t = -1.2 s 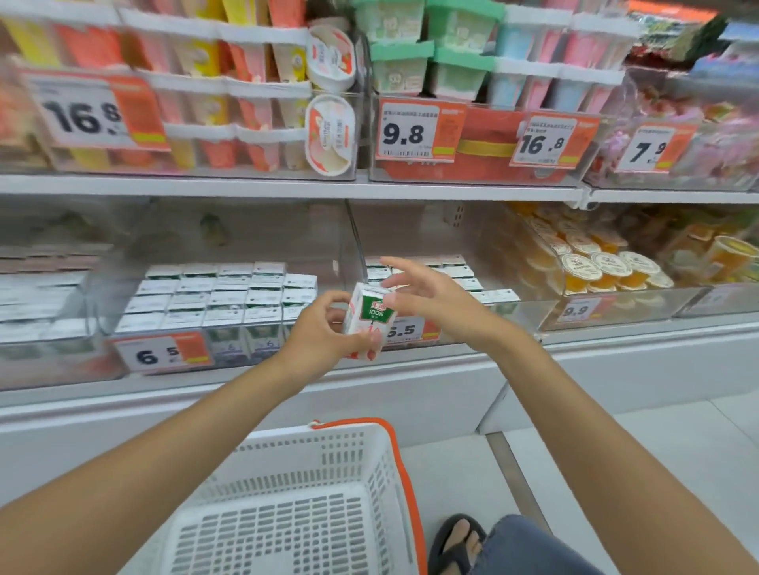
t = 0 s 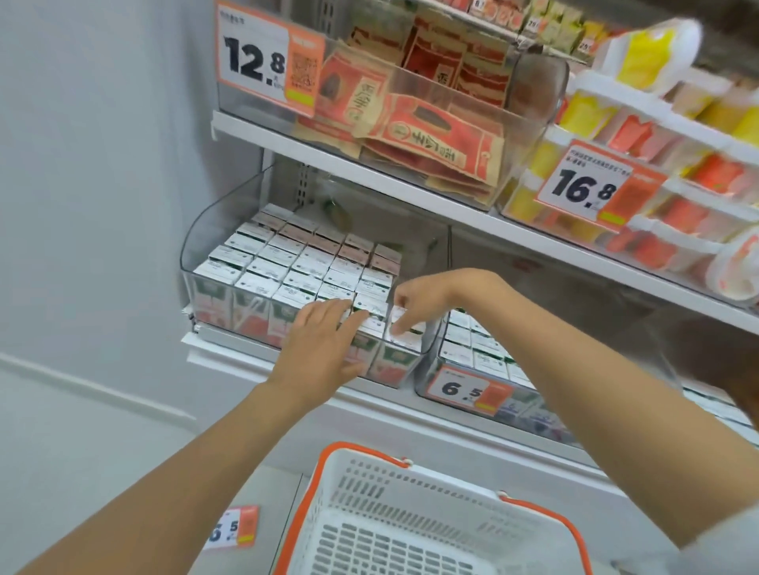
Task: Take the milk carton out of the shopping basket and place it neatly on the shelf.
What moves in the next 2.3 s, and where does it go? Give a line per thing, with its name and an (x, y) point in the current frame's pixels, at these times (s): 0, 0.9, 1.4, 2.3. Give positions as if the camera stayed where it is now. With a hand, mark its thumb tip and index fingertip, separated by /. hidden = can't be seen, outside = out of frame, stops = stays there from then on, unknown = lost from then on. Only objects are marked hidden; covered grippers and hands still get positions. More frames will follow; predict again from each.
white, green and purple drink carton: hidden outside outside (577, 353)
left hand: (369, 363)/(367, 306) outside/(385, 568) outside/(430, 562) (552, 397)/(515, 340)
right hand: (389, 332)/(405, 320) outside outside (560, 359)/(552, 330)

